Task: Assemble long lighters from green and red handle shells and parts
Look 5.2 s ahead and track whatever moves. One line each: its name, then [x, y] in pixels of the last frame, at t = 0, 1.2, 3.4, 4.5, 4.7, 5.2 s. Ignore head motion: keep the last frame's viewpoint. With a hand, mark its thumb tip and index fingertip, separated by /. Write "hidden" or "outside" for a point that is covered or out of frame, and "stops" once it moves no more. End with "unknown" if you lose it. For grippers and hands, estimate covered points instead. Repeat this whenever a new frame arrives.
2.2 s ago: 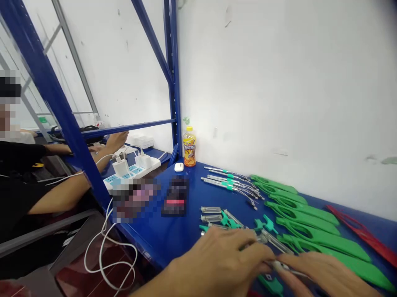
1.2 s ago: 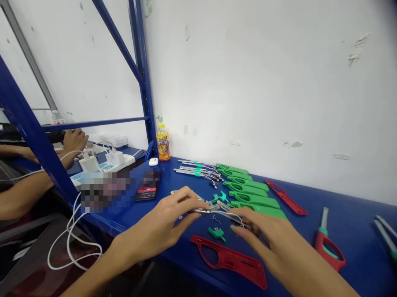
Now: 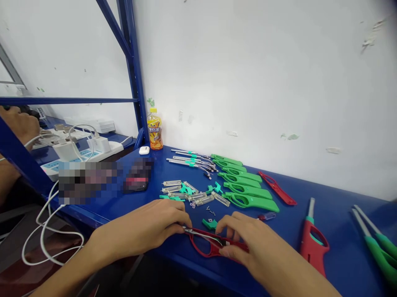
red handle shell half: [220, 246] [218, 244] [218, 247] [231, 254] [227, 249] [232, 250]
left hand: [184, 228]/[192, 235] [179, 228]/[180, 235] unknown
right hand: [226, 250]/[218, 242] [220, 241]/[213, 244] [237, 256]/[216, 248] [228, 256]/[225, 250] [232, 253]/[223, 248] [239, 248]/[229, 251]

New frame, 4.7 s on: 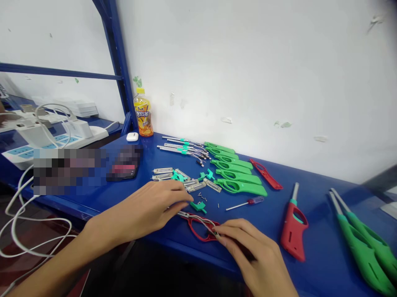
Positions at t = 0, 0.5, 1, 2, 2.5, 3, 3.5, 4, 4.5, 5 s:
metal lighter nozzle tube with wires: [184, 214] [184, 215] [183, 215] [180, 212] [179, 209] [181, 211] [181, 208] stops
red handle shell half: [217, 233] [220, 235] [218, 235] [217, 237] [217, 234] [220, 235] [221, 232] [222, 232] [222, 232] [229, 233]
teal plastic trigger: [198, 206] [198, 206] [198, 202] [202, 229] [202, 227] [207, 225] [209, 225] [213, 224] stops
left hand: [185, 205]/[193, 206] [191, 202]/[198, 204] [192, 201]/[197, 204] [197, 218]/[203, 224] [190, 219]/[200, 226] [199, 216]/[202, 222] [199, 216]/[203, 224] [197, 213]/[208, 219] [198, 212]/[210, 218] [208, 229]/[211, 225]
right hand: [221, 236]/[212, 232] [228, 231]/[218, 235] [225, 232]/[217, 235] [224, 233]/[216, 236] [225, 235]/[216, 236] [226, 233]/[219, 238] [225, 232]/[221, 238] [232, 232]/[224, 237] [230, 232]/[223, 237] [226, 232]/[224, 234]

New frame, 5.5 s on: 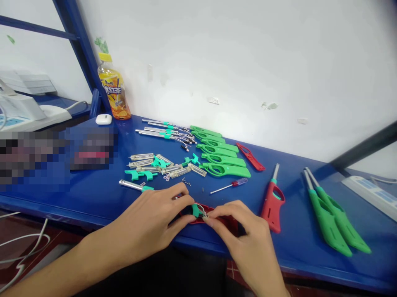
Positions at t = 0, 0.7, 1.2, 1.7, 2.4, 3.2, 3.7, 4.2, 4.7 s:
red handle shell half: [212, 217] [212, 218] [213, 220] [214, 218] [213, 220] [207, 221] stops
teal plastic trigger: [197, 211] [198, 212] [198, 212] [197, 211] [196, 214] [193, 215] stops
left hand: [192, 214]/[195, 210] [191, 214]/[192, 209] [189, 216]/[197, 206] [187, 217]/[192, 212] [185, 217]/[187, 214] [186, 219]/[185, 215] [182, 221]/[182, 219] [184, 219]/[183, 217] [183, 222]/[183, 218]
right hand: [209, 216]/[208, 220] [210, 216]/[208, 218] [209, 216]/[206, 214] [208, 213]/[207, 212] [202, 218]/[206, 219] [201, 220]/[207, 228] [199, 227]/[208, 235] [204, 220]/[209, 233] [205, 220]/[210, 235]

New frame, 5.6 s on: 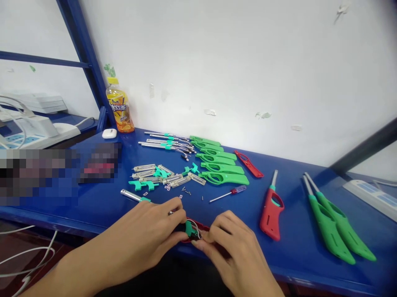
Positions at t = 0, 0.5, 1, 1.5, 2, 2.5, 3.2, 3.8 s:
left hand: [179, 231]/[181, 231] [182, 230]/[182, 228] [183, 229]/[183, 227] [180, 230]/[182, 227] [171, 211]/[179, 214] [173, 212]/[177, 218] [172, 212]/[175, 221] [170, 213]/[175, 222]
right hand: [197, 236]/[209, 252] [204, 235]/[204, 246] [206, 228]/[203, 239] [203, 235]/[200, 244] [210, 228]/[208, 237] [206, 224]/[201, 222] [210, 222]/[203, 225] [210, 225]/[199, 227]

